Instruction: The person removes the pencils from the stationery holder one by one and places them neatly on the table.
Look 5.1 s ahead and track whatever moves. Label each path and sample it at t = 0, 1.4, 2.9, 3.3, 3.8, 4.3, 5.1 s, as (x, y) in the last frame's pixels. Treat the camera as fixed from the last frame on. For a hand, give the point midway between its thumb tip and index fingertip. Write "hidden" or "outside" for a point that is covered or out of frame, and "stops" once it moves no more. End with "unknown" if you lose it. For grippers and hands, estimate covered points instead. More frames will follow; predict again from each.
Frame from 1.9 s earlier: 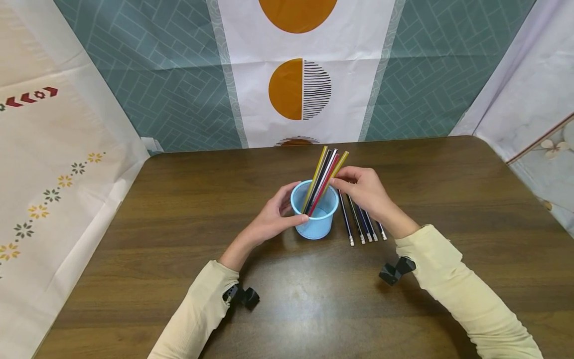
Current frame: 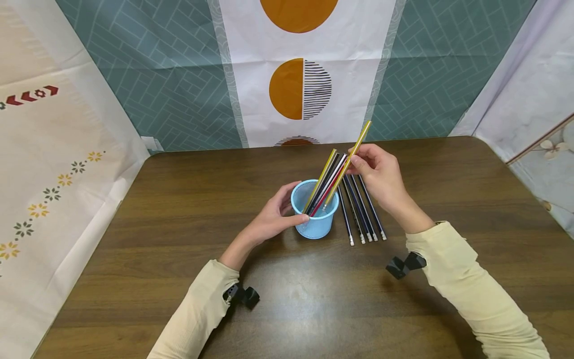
yellow pencil: (347, 166) (365, 148) (366, 171) (369, 176) (372, 181) (380, 186) (381, 198)
right hand: (347, 155) (365, 140) (361, 158) (363, 162) (365, 166) (372, 169) (372, 182)

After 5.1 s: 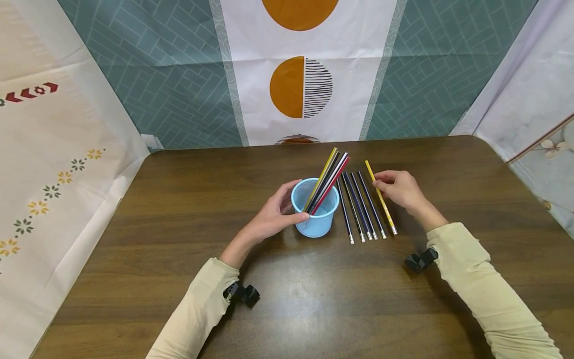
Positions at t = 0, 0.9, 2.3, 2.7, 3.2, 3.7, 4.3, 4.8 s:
right hand: (372, 181) (371, 186) (371, 188) (371, 187) (371, 184) (373, 180) (365, 174) (357, 172)

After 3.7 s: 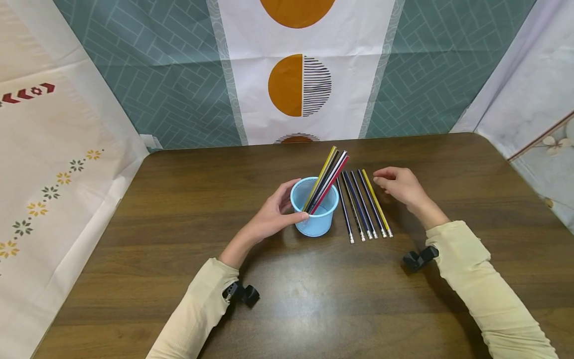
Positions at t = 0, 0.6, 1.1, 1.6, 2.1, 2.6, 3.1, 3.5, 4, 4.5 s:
red pencil: (330, 184) (330, 184) (330, 184) (330, 184) (330, 184) (330, 184) (330, 184) (330, 184) (333, 180) (342, 175)
right hand: (372, 178) (365, 173) (356, 171) (347, 176) (342, 178) (335, 180) (331, 183) (330, 182) (334, 177) (343, 167)

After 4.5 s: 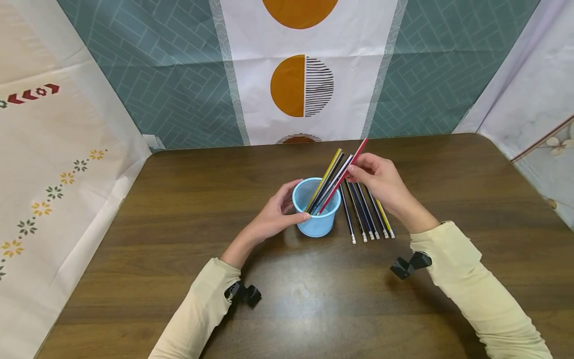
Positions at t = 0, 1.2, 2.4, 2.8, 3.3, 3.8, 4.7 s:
red pencil: (344, 176) (361, 158) (369, 159) (371, 166) (375, 175) (377, 179) (387, 184)
right hand: (345, 168) (363, 146) (370, 146) (369, 151) (371, 157) (372, 162) (381, 166)

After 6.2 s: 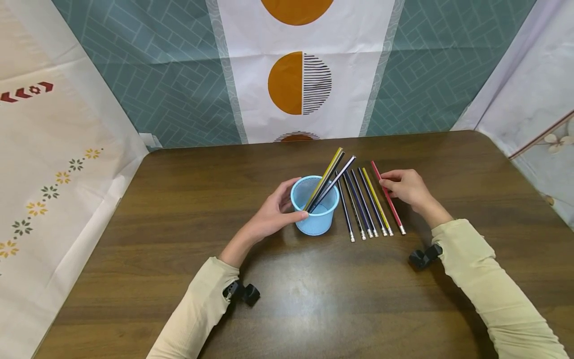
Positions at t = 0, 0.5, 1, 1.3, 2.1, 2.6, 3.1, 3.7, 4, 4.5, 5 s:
right hand: (378, 180) (376, 181) (375, 182) (375, 182) (374, 184) (374, 183) (378, 179) (372, 177) (365, 177) (353, 176) (342, 181)

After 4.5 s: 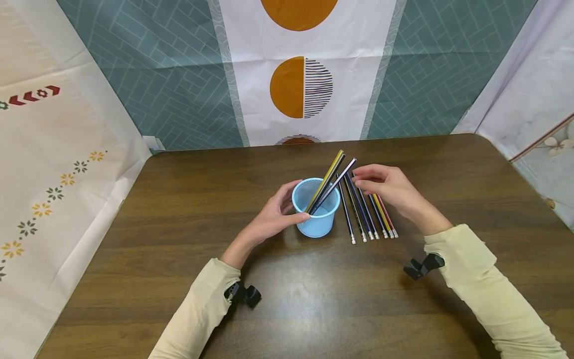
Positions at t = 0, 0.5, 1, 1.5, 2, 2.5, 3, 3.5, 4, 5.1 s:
dark purple pencil: (334, 185) (334, 185) (335, 186) (335, 186) (338, 184) (340, 180) (342, 176) (345, 172) (352, 160) (371, 147)
right hand: (353, 178) (343, 183) (334, 184) (333, 185) (337, 182) (337, 179) (341, 171) (346, 163) (353, 151) (372, 137)

